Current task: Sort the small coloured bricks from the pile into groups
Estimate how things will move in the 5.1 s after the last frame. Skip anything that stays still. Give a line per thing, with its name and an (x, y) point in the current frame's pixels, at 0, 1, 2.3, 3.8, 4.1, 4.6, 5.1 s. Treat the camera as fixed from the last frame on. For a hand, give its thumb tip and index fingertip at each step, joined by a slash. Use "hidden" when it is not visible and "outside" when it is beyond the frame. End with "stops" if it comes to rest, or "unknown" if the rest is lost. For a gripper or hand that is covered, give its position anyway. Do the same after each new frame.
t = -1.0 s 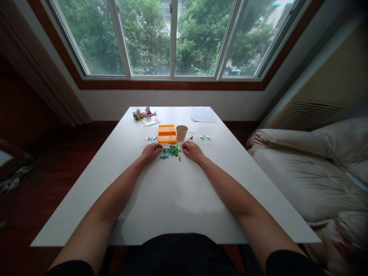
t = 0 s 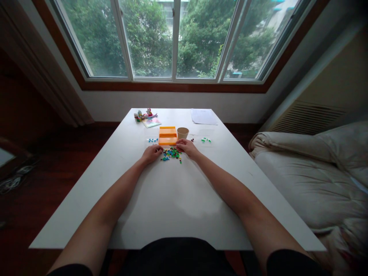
small green brick: hidden hidden (178, 148) (181, 143) (185, 138) (204, 137) (204, 138)
right hand: (175, 145)/(177, 144) (176, 146)/(173, 142) (180, 148)/(177, 148) (181, 144)/(180, 145) (185, 140)/(184, 141) (207, 138)/(206, 136) (195, 139)/(193, 137)

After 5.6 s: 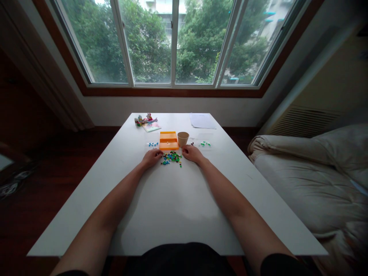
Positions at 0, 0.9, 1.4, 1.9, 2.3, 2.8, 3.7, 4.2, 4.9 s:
right hand: (185, 153)/(184, 153) (181, 149)/(179, 150) (182, 148)/(179, 148) (180, 148)/(176, 143) (177, 149)/(175, 144) (175, 152)/(173, 147) (178, 150)/(176, 150) stops

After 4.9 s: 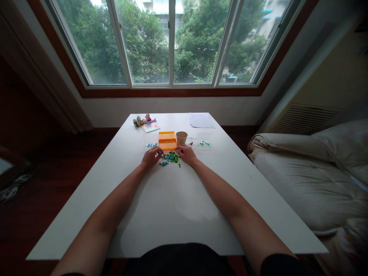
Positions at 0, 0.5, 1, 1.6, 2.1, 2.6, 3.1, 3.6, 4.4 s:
left hand: (160, 154)/(162, 154) (158, 153)/(161, 153) (157, 153)/(161, 152) (158, 153)/(161, 150) (159, 153)/(161, 150) (157, 152)/(159, 147) stops

